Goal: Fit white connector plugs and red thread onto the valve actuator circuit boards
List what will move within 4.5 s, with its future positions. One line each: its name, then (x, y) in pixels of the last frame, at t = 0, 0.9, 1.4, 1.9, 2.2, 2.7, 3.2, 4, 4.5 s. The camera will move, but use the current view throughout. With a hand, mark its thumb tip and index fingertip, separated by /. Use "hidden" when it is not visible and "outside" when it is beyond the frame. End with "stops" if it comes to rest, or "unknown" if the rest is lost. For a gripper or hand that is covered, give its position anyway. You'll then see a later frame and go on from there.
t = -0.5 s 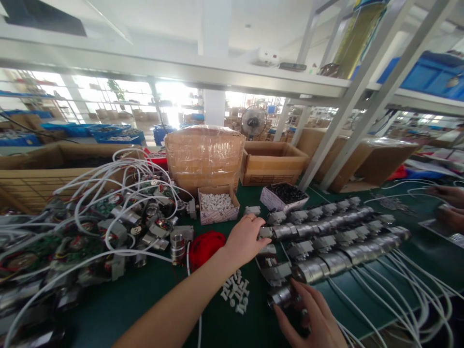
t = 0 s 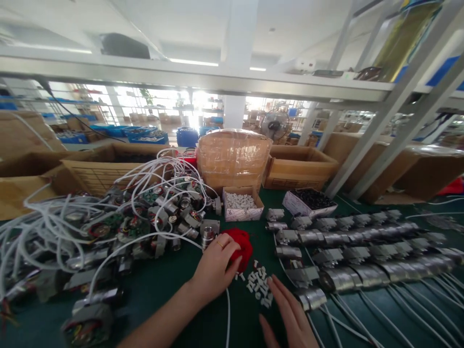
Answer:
bundle of red thread loops: (239, 251) (224, 259) (213, 282) (209, 285) (208, 294) (201, 300) (202, 298) (205, 302) (205, 302)
small heap of white plugs: (260, 285) (243, 292) (245, 293) (249, 305) (249, 305) (249, 305) (224, 291) (233, 302) (233, 302)
left hand: (235, 256)/(241, 253) (220, 266)/(224, 268) (206, 295)/(210, 298) (206, 304)/(211, 300) (185, 309)/(198, 314) (185, 326)/(198, 314) (181, 316)/(189, 311) (176, 313)/(183, 312) (178, 312)/(183, 314)
right hand: (270, 310)/(267, 283) (244, 289)/(234, 285) (243, 286)/(235, 289) (242, 265)/(236, 242) (228, 257)/(219, 255) (252, 276)/(252, 267) (227, 289)/(221, 269) (238, 222)/(235, 207) (261, 212)/(265, 201)

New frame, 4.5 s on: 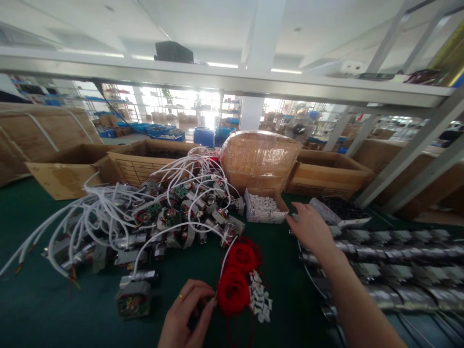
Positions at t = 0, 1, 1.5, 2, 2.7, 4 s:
grey valve actuator with white cable: (136, 295) (136, 295) (136, 311) (175, 333) outside outside
left hand: (210, 300)/(215, 303) (173, 306)/(174, 301) (145, 307)/(132, 295) (180, 333)/(173, 317) outside/(180, 336) outside/(178, 345)
right hand: (286, 215)/(289, 205) (274, 305)/(263, 288) unknown

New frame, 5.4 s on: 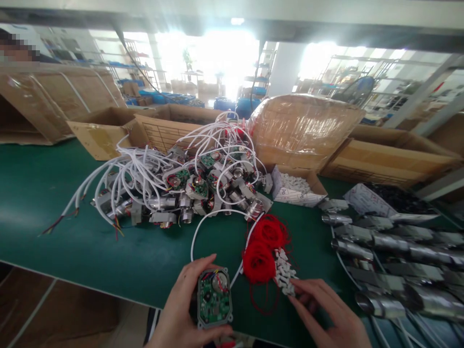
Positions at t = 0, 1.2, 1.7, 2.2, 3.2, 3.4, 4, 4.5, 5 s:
grey valve actuator with white cable: (215, 297) (230, 297) (232, 293) (233, 297) (237, 296) (231, 295) (232, 296) (232, 291) (232, 289)
white connector plug: (289, 289) hidden hidden (247, 296) (242, 292) (236, 289) (228, 299) (226, 292) (228, 289)
single red thread loop: hidden hidden hidden hidden hidden hidden (264, 300) (263, 295) (276, 249)
left hand: (230, 326)/(212, 259) (225, 303)/(230, 273) (227, 302)/(230, 270) (228, 300)/(230, 272) (229, 290)/(234, 269) (230, 293)/(230, 271) (234, 325)/(231, 270) (232, 312)/(230, 267) (232, 318)/(227, 263)

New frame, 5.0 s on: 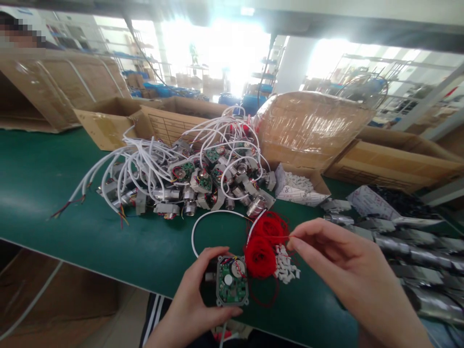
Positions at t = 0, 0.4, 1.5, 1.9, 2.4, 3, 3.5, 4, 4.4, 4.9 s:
grey valve actuator with white cable: (232, 280) (233, 283) (234, 288) (232, 287) (232, 292) stops
white connector plug: (228, 279) (230, 282) (230, 289) (229, 291) (228, 294) (228, 295) (228, 294) (228, 292) (228, 291) (228, 295)
single red thread loop: (279, 242) (283, 253) (234, 266) (236, 265) (230, 271) (229, 272) (231, 273) (236, 274) (238, 283) (235, 290)
left hand: (231, 307)/(228, 255) (227, 303)/(229, 254) (219, 276)/(227, 260) (213, 266)/(230, 260) (218, 267)/(233, 263) (217, 266)/(234, 264) (219, 268)/(235, 263) (218, 268)/(234, 260) (218, 268)/(233, 260) (216, 281)/(232, 261)
right hand: (291, 242)/(290, 248) (282, 245)/(285, 250) (237, 261)/(236, 276) (242, 259)/(238, 268) (229, 260)/(225, 270) (230, 262)/(231, 267) (235, 263)/(234, 266) (242, 271)/(244, 269) (242, 293)/(241, 278) (242, 300)/(236, 282)

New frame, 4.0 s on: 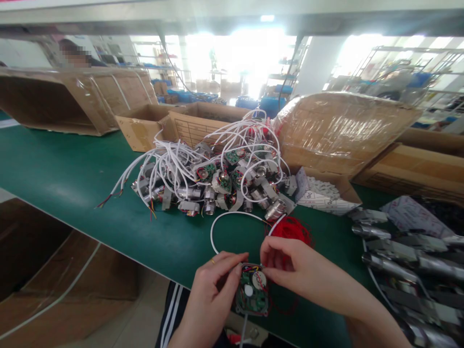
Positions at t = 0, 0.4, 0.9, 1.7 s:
single red thread loop: (257, 274) (258, 283) (256, 290) (253, 286)
left hand: (239, 265)/(254, 260) (239, 265)/(253, 260) (237, 277)/(252, 261) (235, 313)/(245, 254)
right hand: (262, 272)/(264, 271) (262, 294)/(260, 279) (264, 299)/(255, 282) (257, 308)/(256, 277)

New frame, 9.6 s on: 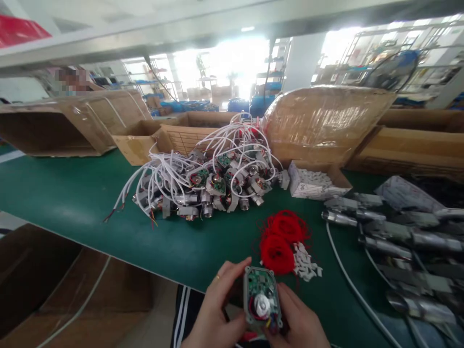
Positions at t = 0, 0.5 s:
grey valve actuator with white cable: (261, 298) (247, 286)
left hand: (250, 315)/(246, 266) (259, 300)/(248, 272)
right hand: (263, 315)/(255, 285) (263, 310)/(268, 274)

